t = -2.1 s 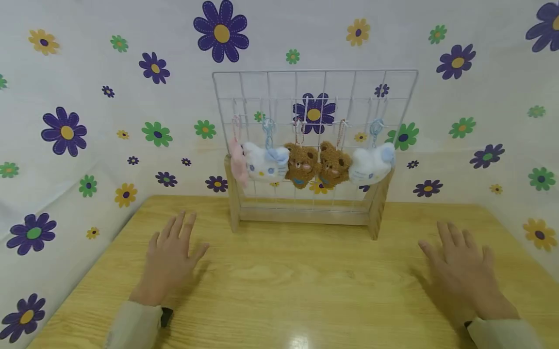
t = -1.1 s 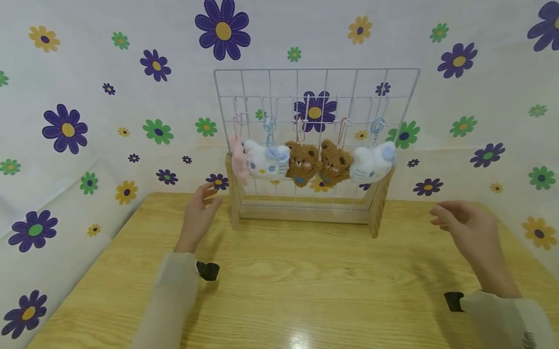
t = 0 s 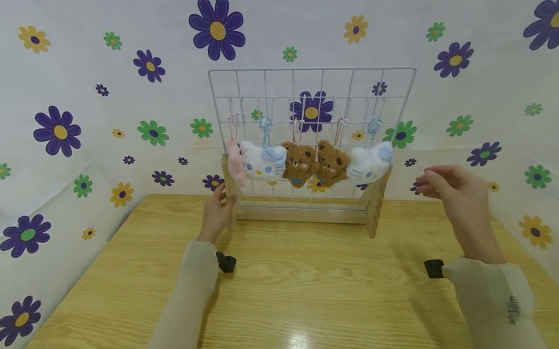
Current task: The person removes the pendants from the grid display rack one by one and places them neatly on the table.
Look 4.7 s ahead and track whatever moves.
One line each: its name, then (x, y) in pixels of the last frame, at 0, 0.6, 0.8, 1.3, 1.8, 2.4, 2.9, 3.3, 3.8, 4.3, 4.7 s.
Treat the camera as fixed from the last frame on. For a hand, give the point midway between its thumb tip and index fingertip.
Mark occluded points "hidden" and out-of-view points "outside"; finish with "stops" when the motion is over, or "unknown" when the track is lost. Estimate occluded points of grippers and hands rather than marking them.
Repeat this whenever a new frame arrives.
right hand: (419, 172) (405, 144) (400, 139) (395, 130) (388, 126) (381, 125) (377, 126) (375, 128) (380, 126) (384, 124) (386, 124)

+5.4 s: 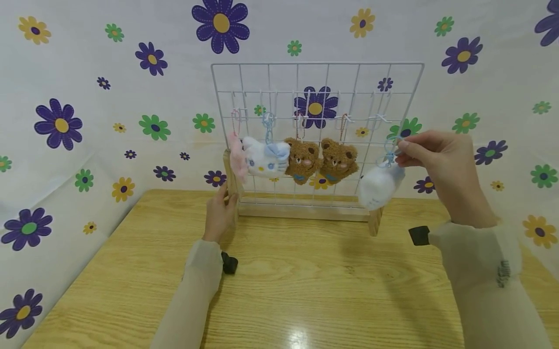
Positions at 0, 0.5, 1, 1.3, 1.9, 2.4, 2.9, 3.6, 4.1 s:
white cat plush pendant: (379, 185) (381, 200) (374, 210) (379, 219) (376, 235) (370, 260) (360, 268) (348, 257) (352, 277)
right hand: (395, 146) (397, 160) (390, 176) (387, 183) (386, 201) (383, 225) (367, 230) (348, 233) (343, 249)

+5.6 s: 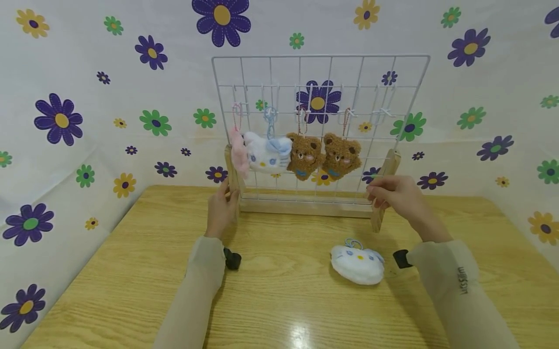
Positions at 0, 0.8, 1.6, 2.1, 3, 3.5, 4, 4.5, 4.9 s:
right hand: (366, 189) (368, 162) (357, 146) (351, 139) (346, 124) (345, 122) (344, 122) (347, 122) (348, 119)

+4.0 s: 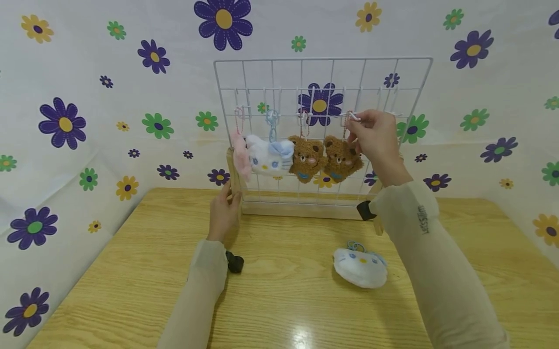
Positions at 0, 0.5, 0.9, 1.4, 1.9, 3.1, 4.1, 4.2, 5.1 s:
brown bear plush pendant: (341, 159) (341, 158) (347, 166) (348, 170) (346, 173) (340, 189) (333, 200) (333, 201) (325, 220)
right hand: (346, 124) (349, 124) (350, 121) (352, 125) (355, 127) (346, 145) (337, 160) (336, 162) (325, 174)

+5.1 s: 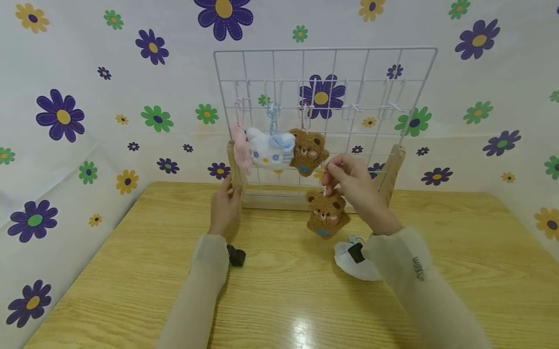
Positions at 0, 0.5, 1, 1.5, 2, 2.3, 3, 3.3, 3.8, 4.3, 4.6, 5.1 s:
brown bear plush pendant: (327, 214) (313, 232) (309, 245) (310, 254) stops
right hand: (327, 168) (309, 186) (302, 199) (303, 209) (306, 221) (307, 225) (318, 210) (322, 199) (330, 180) (333, 167) (333, 160) (327, 149)

